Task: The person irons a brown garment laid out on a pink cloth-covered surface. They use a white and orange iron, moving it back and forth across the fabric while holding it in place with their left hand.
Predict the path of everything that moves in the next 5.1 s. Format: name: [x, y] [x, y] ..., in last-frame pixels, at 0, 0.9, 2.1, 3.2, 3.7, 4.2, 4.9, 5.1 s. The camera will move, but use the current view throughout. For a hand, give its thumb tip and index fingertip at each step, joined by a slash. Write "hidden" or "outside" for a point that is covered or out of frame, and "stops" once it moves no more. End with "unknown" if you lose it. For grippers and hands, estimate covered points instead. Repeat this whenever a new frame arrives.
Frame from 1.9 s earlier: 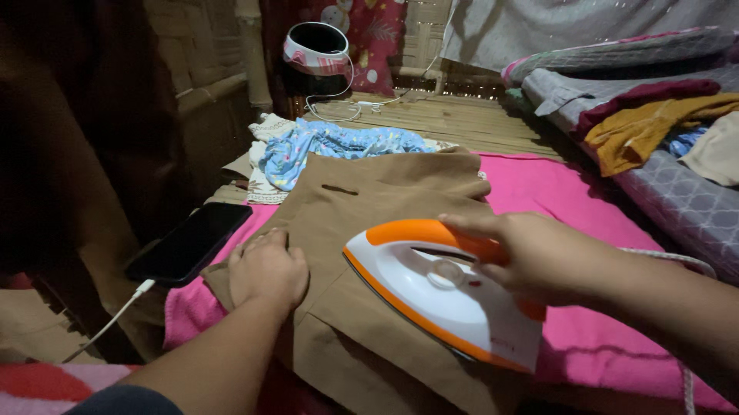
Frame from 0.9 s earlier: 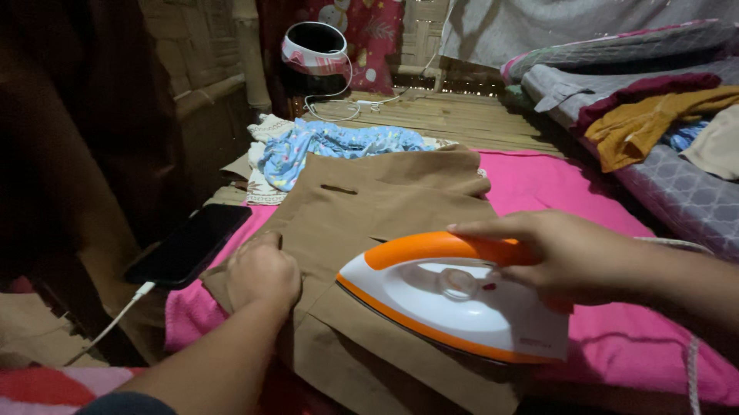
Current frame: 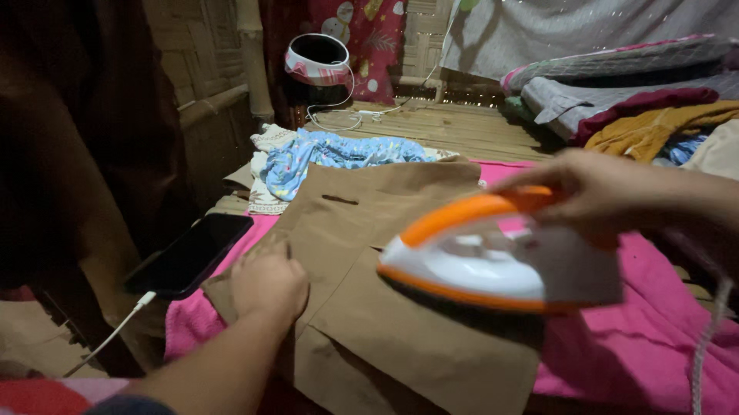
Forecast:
white and orange iron: [506, 256] [501, 262] [425, 224] [446, 266] [442, 246] [473, 256] [492, 270] [500, 255]
left hand: [290, 260]/[281, 241] [297, 259]/[296, 249] [321, 264]/[297, 237] [311, 258]/[297, 239] stops
right hand: [519, 226]/[491, 191] [533, 235]/[500, 202] [437, 201]/[428, 159] [455, 249]/[448, 200] [443, 236]/[445, 197] [471, 240]/[480, 214] [486, 246]/[495, 212] [487, 229]/[503, 201]

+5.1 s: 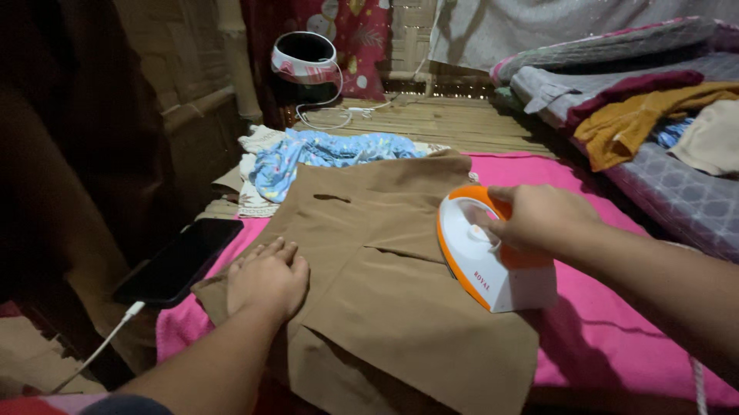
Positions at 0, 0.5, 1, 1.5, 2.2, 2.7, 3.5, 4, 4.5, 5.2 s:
white and orange iron: [491, 248] [379, 253] [410, 248] [501, 250] [435, 211] [440, 247] [485, 207] [396, 269] [422, 264] [542, 255]
right hand: [477, 222]/[493, 193] [383, 228]/[380, 182] [421, 234]/[409, 189] [512, 240]/[501, 194] [430, 184]/[440, 153] [440, 233]/[432, 195] [496, 189]/[502, 145] [400, 256]/[386, 200] [421, 251]/[403, 201] [539, 225]/[519, 191]

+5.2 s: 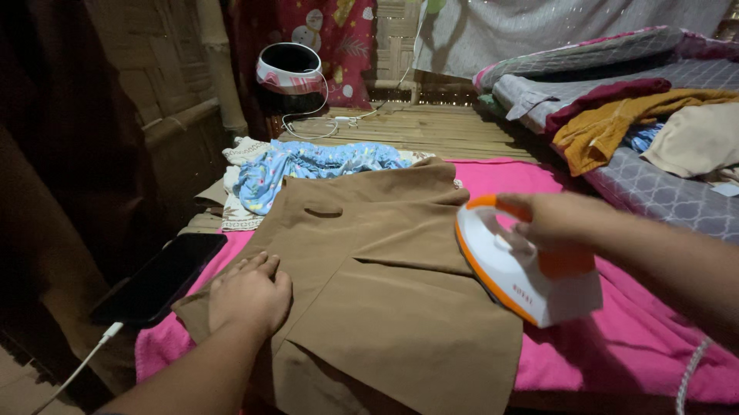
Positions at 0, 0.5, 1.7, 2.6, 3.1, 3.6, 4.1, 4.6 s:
white and orange iron: [523, 259] [405, 256] [437, 282] [522, 273] [432, 227] [405, 272] [496, 261] [464, 211]
right hand: [519, 230]/[499, 197] [403, 223]/[389, 173] [435, 250]/[415, 218] [519, 239]/[502, 212] [414, 192]/[418, 162] [393, 232]/[386, 201] [493, 225]/[481, 200] [457, 167]/[451, 144]

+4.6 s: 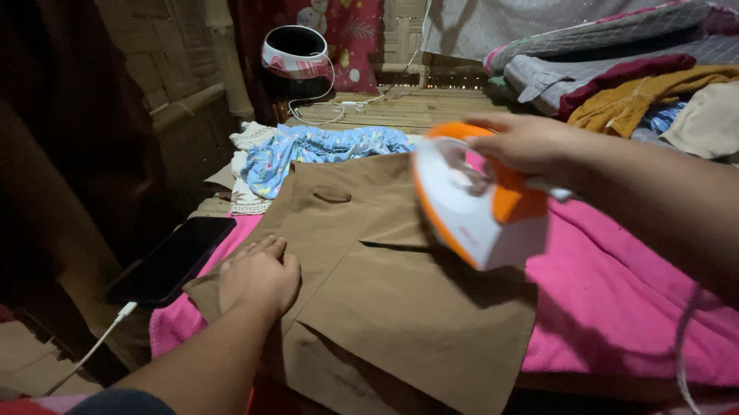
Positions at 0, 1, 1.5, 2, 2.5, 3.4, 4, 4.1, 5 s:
white and orange iron: [476, 194] [425, 258] [516, 248] [468, 199] [410, 265] [542, 247] [396, 266] [395, 266] [471, 255]
right hand: [470, 147]/[463, 125] [413, 221]/[398, 192] [510, 209]/[497, 187] [461, 150]/[457, 129] [395, 222]/[387, 196] [518, 197]/[510, 186] [373, 221]/[369, 197] [375, 219]/[369, 199] [466, 211]/[450, 194]

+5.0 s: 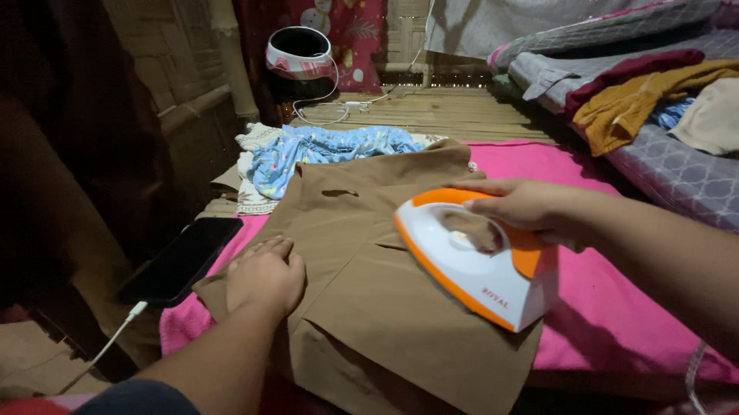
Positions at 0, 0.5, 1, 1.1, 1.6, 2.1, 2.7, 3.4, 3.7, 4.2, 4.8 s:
white and orange iron: [477, 254] [541, 242] [370, 268] [369, 278] [422, 259] [527, 247] [541, 249] [538, 246] [543, 234] [401, 261] [439, 261]
right hand: [472, 210]/[456, 192] [513, 192]/[505, 179] [346, 214]/[340, 191] [339, 229]/[331, 207] [405, 216]/[395, 191] [511, 202]/[505, 184] [529, 202]/[524, 183] [525, 206]/[523, 183] [517, 196]/[511, 167] [379, 221]/[376, 191] [422, 222]/[411, 190]

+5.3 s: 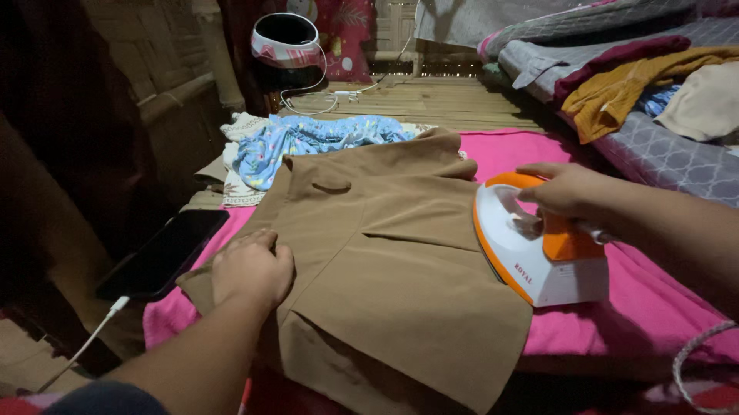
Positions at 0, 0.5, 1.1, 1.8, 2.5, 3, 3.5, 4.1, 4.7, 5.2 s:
white and orange iron: [537, 239] [397, 241] [454, 242] [501, 195] [425, 239] [490, 244] [386, 237] [496, 229] [430, 242] [422, 238]
left hand: [281, 246]/[272, 234] [278, 246]/[269, 231] [279, 245]/[271, 233] [281, 246]/[271, 232] [279, 246]/[271, 234] [281, 247]/[273, 236] [279, 246]/[271, 235] [282, 245]/[273, 234] [281, 243]/[269, 233] [331, 215]/[334, 184]
right hand: [525, 198]/[518, 173] [382, 207]/[379, 175] [433, 208]/[430, 175] [495, 137]/[494, 115] [420, 184]/[427, 161] [487, 186]/[488, 181] [372, 182]/[373, 155] [495, 188]/[505, 158] [410, 191]/[405, 164] [405, 188]/[403, 162]

